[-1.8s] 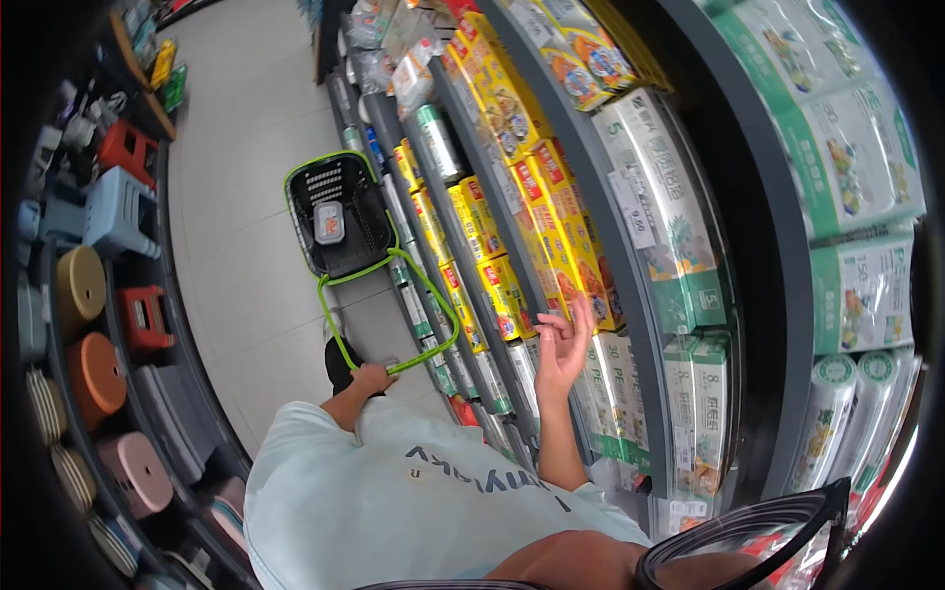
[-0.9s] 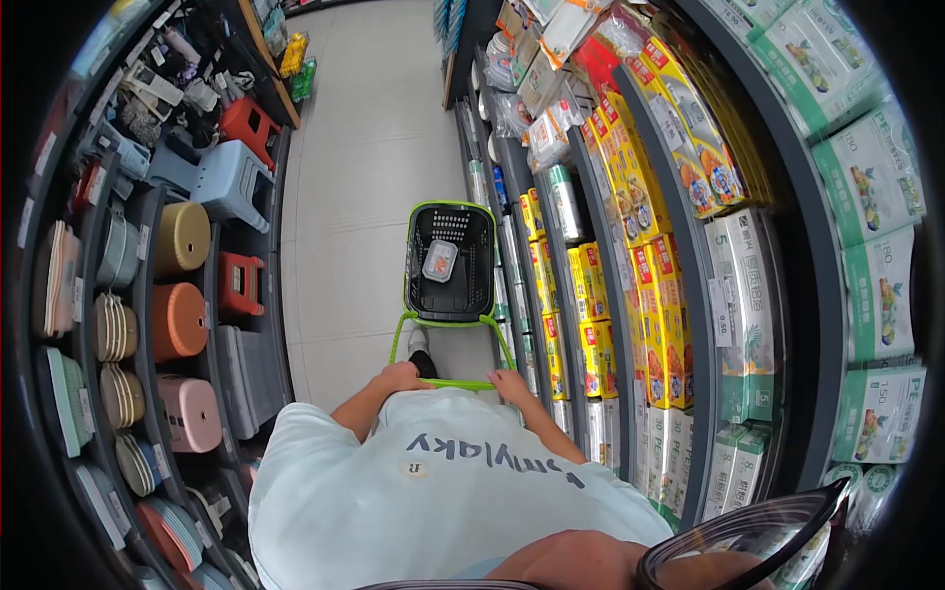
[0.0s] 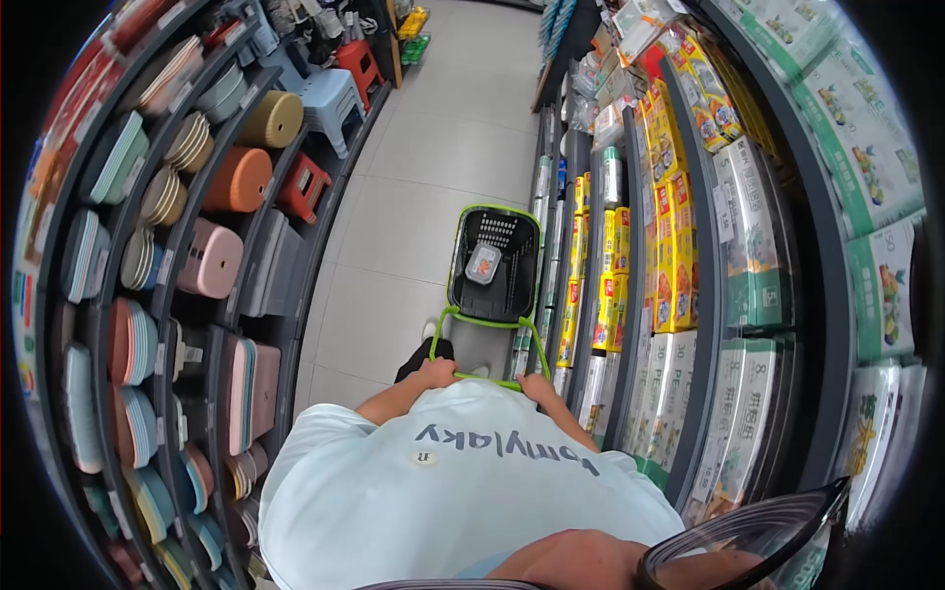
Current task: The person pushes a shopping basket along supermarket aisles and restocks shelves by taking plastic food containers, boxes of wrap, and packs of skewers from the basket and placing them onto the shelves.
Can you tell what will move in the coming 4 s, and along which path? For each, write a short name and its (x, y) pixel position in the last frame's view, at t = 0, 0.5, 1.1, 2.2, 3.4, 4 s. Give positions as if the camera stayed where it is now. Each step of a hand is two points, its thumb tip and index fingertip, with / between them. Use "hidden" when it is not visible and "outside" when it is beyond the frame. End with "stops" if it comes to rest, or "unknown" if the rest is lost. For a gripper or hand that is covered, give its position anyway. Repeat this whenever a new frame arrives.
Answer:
black shopping basket with green rim and handle: (495, 265) (482, 328) (457, 419) (456, 486) (462, 432) (462, 432)
clear plastic food container pack with picture label: (483, 263) (483, 263) (483, 263) (483, 263) (483, 263) (456, 411)
left hand: (462, 379)/(454, 372) (438, 442)/(431, 432) (406, 495)/(401, 493) (410, 553)/(411, 547) (415, 529)/(416, 521) (420, 526)/(420, 520)
right hand: (518, 373)/(530, 381) (501, 436)/(509, 443) (474, 510)/(479, 514) (473, 555)/(480, 551) (456, 439)/(470, 435) (456, 418)/(472, 423)

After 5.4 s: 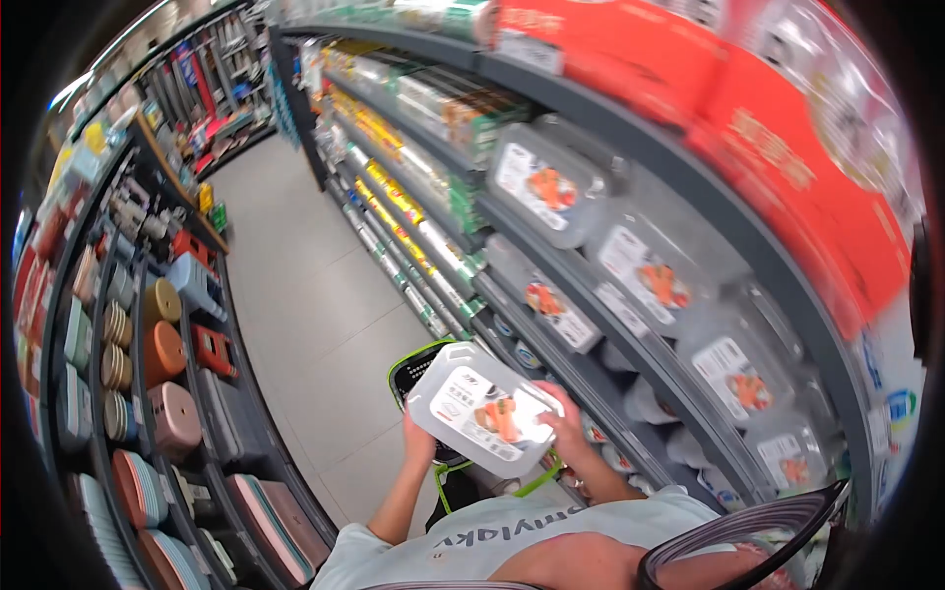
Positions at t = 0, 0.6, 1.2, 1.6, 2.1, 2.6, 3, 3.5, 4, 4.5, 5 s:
black shopping basket with green rim and handle: (418, 375) (418, 375) (418, 375) (418, 375) (418, 375) (418, 375) (418, 375) (418, 375) (473, 420) (452, 408) (423, 393)
clear plastic food container pack with picture label: (484, 410) (694, 434) (752, 366) (746, 366) stops
left hand: (431, 406)/(426, 389) (700, 474)/(660, 390) (772, 391)/(754, 318) (769, 346)/(761, 289) (758, 355)/(757, 290) (735, 587)/(775, 528) outside outside (507, 510)/(495, 487) (487, 515)/(479, 505) (447, 501)/(448, 492)
right hand: (543, 418)/(534, 386) (793, 491)/(802, 459) (796, 435)/(829, 414) (801, 399)/(820, 385) (795, 396)/(820, 386) (821, 542)/(845, 507) (838, 542)/(843, 529) (826, 544)/(830, 534) (539, 504)/(539, 480) (529, 497)/(534, 487) (495, 475)/(497, 470)

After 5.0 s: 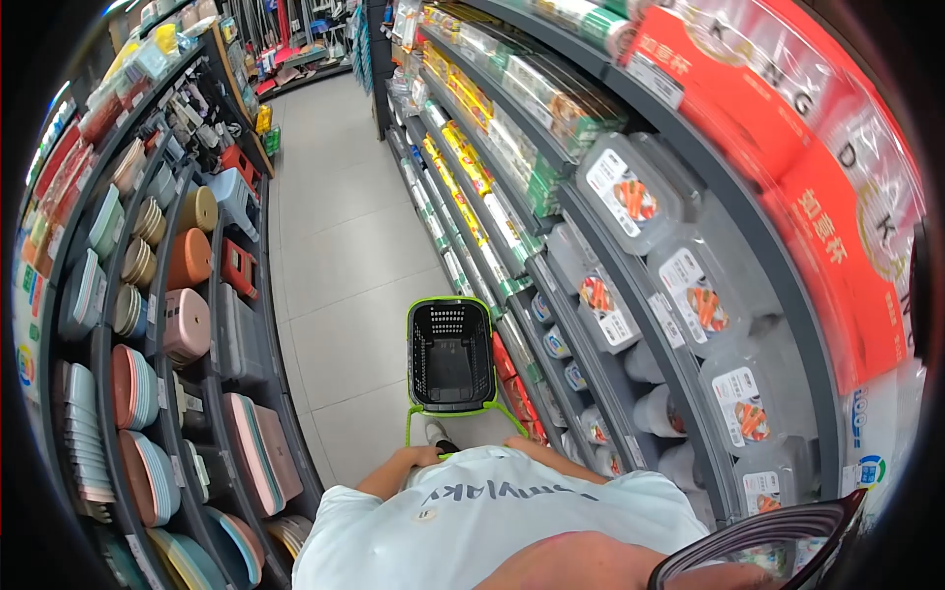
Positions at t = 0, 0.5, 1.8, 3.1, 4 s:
black shopping basket with green rim and handle: (450, 354) (418, 323) (421, 236) (383, 166) (394, 170)
left hand: (445, 463)/(446, 455) (411, 436)/(402, 424) (404, 332)/(396, 327) (357, 237)/(347, 252) (394, 221)/(390, 231)
right hand: (499, 448)/(501, 444) (464, 430)/(464, 430) (464, 334)/(460, 336) (394, 232)/(404, 237) (521, 243)/(540, 247)

